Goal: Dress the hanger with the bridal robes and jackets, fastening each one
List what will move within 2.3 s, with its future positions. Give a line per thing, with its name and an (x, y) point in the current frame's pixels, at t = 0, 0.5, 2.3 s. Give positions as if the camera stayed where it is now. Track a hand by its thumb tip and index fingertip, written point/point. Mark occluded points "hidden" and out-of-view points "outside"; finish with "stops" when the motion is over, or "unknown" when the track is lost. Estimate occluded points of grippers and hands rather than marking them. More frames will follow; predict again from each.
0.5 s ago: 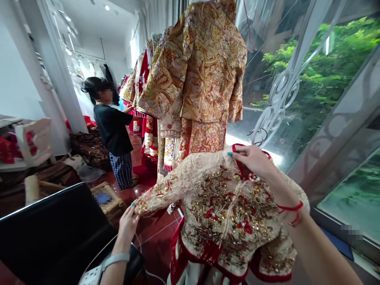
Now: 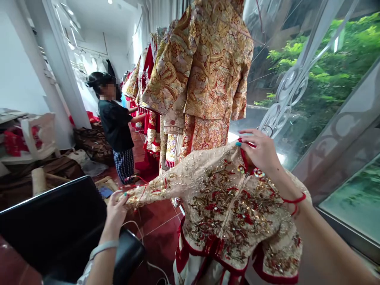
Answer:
cream sequined jacket with red trim: (232, 207) (233, 210) (239, 204)
right hand: (239, 142)/(236, 147) (210, 154)/(210, 152) (248, 210)/(241, 197)

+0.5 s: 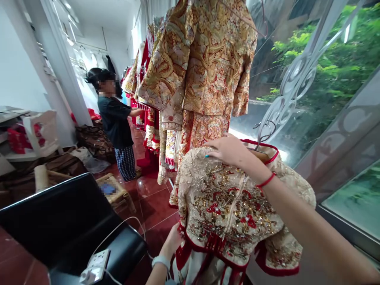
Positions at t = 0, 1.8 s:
cream sequined jacket with red trim: (232, 210) (238, 203)
right hand: (209, 151)/(208, 150) (247, 209)/(241, 196)

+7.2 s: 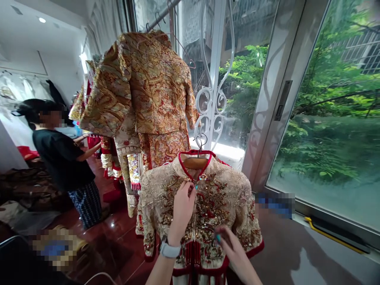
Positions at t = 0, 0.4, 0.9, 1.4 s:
cream sequined jacket with red trim: (196, 210) (192, 212) (200, 211) (219, 207)
left hand: (194, 187)/(196, 189) (191, 201)/(195, 196) (180, 179)/(178, 180) (158, 176)/(146, 167)
right hand: (217, 229)/(213, 228) (195, 191)/(195, 198) (192, 232)/(195, 246) (213, 233)/(227, 220)

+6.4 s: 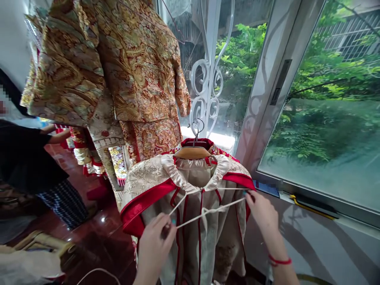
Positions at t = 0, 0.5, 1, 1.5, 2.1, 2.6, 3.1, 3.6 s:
cream drawstring skirt with red trim: (193, 222) (190, 222) (189, 223) (189, 226) (192, 225) (196, 216) (170, 249) outside
left hand: (170, 224)/(168, 233) (201, 188)/(201, 182) (196, 190)/(201, 196) (195, 192)/(202, 195) (186, 198)/(188, 190) (153, 166)/(161, 154) (121, 221)/(130, 208) unknown
right hand: (248, 197)/(246, 198) (201, 195)/(205, 186) (205, 198)/(202, 196) (204, 196)/(201, 196) (216, 217)/(226, 212) (237, 168)/(231, 164) (185, 238)/(178, 224) outside

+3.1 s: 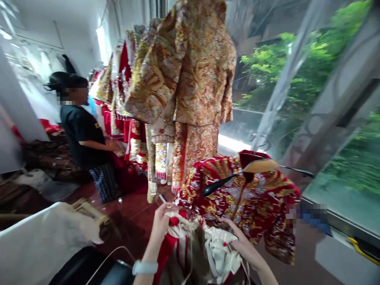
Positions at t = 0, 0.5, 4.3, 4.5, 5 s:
cream drawstring skirt with red trim: (199, 249) (110, 240) (115, 255) stops
red jacket with gold embroidery: (243, 198) (243, 198) (214, 202) (217, 204) (217, 172)
left hand: (171, 211)/(177, 201) outside unknown
right hand: (226, 243)/(216, 227) outside/(24, 188) (226, 239)/(226, 246) unknown

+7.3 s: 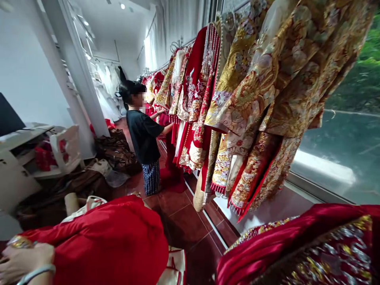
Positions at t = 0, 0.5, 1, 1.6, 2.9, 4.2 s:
red skirt with embroidered panels: (309, 253) (309, 253) outside outside outside (330, 258)

